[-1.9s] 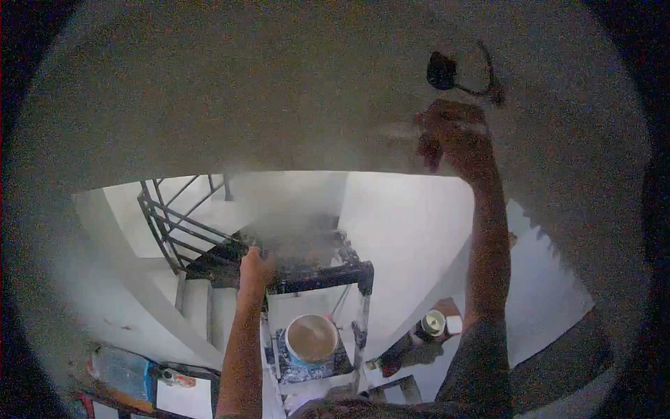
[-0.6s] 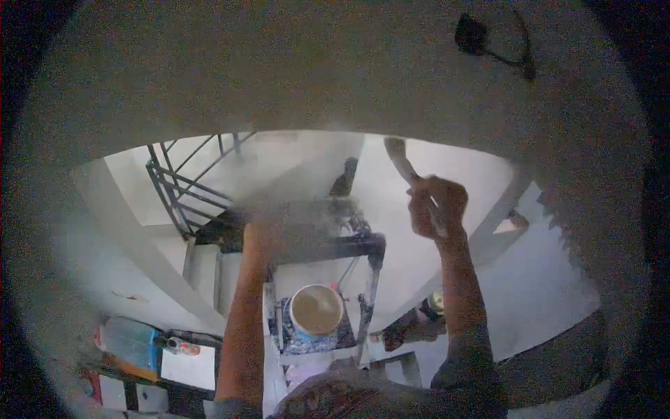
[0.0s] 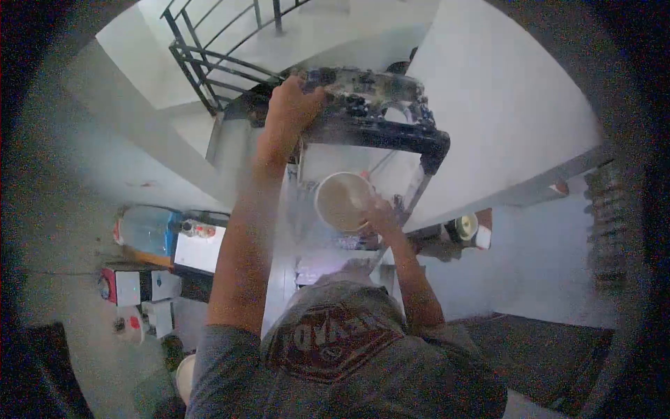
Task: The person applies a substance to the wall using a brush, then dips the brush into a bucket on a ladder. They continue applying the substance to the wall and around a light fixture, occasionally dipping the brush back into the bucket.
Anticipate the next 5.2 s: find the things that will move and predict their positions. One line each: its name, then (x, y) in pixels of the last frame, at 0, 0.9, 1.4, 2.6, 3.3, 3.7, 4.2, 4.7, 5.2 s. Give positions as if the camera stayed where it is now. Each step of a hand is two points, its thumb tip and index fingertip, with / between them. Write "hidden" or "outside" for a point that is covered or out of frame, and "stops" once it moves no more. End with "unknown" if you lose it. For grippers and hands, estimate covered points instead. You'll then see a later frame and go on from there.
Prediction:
paint-covered paintbrush: (363, 206) (347, 193) (345, 194) (367, 232) (370, 231) (371, 225) (375, 224) (416, 200) (563, 159)
left hand: (319, 91)/(299, 87) (321, 92)/(303, 93) (321, 92)/(301, 92) (321, 94)/(301, 97) (323, 93)/(306, 102) (319, 92)/(301, 99) (319, 92)/(299, 96) (319, 96)/(308, 96) (329, 93)/(306, 86)
right hand: (363, 198)/(359, 202) (347, 188)/(347, 194) (339, 197)/(341, 197) (363, 244)/(367, 233) (372, 247)/(372, 235) (374, 241)/(372, 230) (387, 232)/(381, 223) (445, 204)/(431, 203) (578, 201)/(563, 174)

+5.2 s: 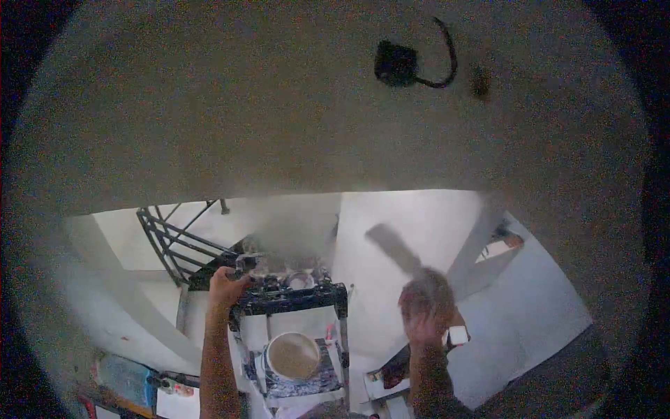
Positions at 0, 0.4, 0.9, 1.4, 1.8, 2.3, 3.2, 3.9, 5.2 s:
paint-covered paintbrush: (408, 262) (423, 190) (363, 215) (362, 210) (396, 177) (389, 183) (397, 191) (369, 233) (341, 244)
right hand: (437, 281)/(417, 271) (429, 204)/(430, 176) (367, 231)/(362, 214) (368, 218)/(366, 205) (394, 181)/(395, 170) (384, 185)/(386, 183) (394, 187)/(396, 180) (369, 232)/(376, 236) (353, 253)/(348, 240)

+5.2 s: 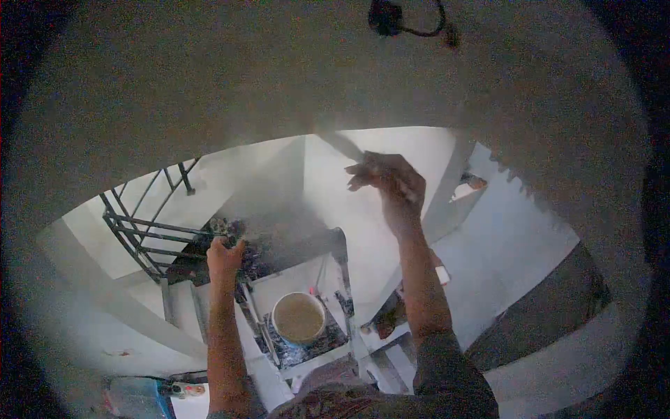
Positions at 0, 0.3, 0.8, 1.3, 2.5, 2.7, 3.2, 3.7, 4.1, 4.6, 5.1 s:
paint-covered paintbrush: (362, 158) (414, 140) (421, 73) (390, 86) (382, 66) (386, 81) (405, 70) (385, 130) (379, 119) (356, 148) (360, 168)
right hand: (378, 163)/(368, 154) (409, 150)/(408, 140) (417, 76)/(413, 63) (385, 88)/(381, 89) (384, 61)/(382, 67) (379, 73)/(377, 82) (393, 66)/(387, 80) (384, 135)/(376, 130) (378, 133)/(380, 115) (356, 160)/(356, 149) (365, 176)/(360, 171)

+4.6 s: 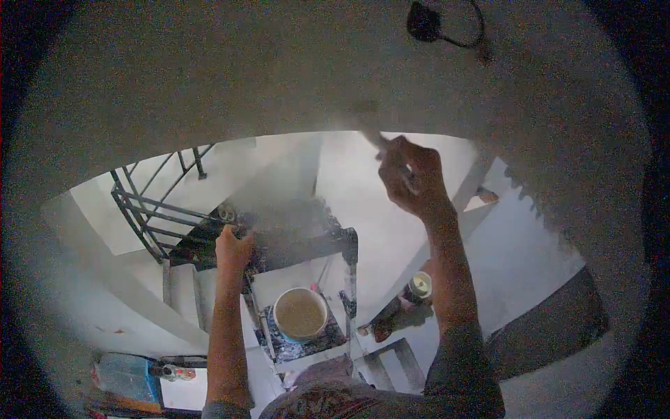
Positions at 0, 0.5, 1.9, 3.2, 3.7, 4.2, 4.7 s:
paint-covered paintbrush: (385, 148) (387, 169) (433, 50) (434, 36) outside outside (441, 28)
right hand: (384, 160)/(385, 148) (391, 177)/(387, 172) (419, 61)/(423, 34) (409, 40)/(414, 41) outside outside (436, 11)/(436, 17)

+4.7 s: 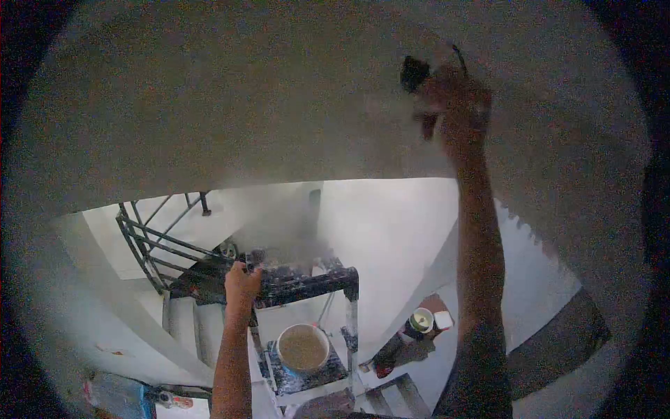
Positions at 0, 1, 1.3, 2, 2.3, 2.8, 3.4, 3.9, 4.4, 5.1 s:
paint-covered paintbrush: (424, 105) (414, 83) (419, 25) (385, 90) (412, 46) (408, 48) (389, 61) (428, 50) (393, 52) (372, 49)
left hand: (258, 269)/(243, 267) (252, 255)/(238, 252) (249, 251)/(236, 250) (258, 264)/(242, 261) (258, 265)/(243, 265) (260, 264)/(240, 261) (260, 265)/(244, 264) stops
right hand: (419, 89)/(420, 94) (428, 72)/(417, 73) (417, 25)/(421, 16) (394, 86)/(392, 89) (424, 50)/(415, 45) (406, 53)/(410, 49) (389, 61)/(399, 67) (426, 53)/(423, 48) (393, 60)/(396, 46) (395, 63)/(395, 45)

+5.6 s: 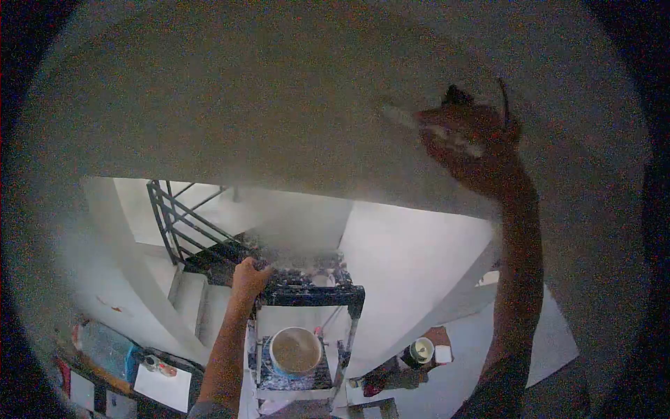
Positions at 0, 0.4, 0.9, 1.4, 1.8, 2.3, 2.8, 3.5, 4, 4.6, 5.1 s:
paint-covered paintbrush: (424, 126) (403, 136) (407, 125) (423, 131) (336, 337) (339, 363) (328, 363) (294, 348) (298, 345) (302, 344) (294, 342)
right hand: (435, 138)/(432, 110) (405, 150)/(400, 129) (405, 146)/(410, 123) (399, 172)/(403, 144) (332, 342)/(335, 335) (349, 359)/(344, 364) (340, 361)/(333, 363) (292, 353)/(291, 349) (296, 347)/(298, 341) (299, 343)/(301, 344) (292, 346)/(294, 343)

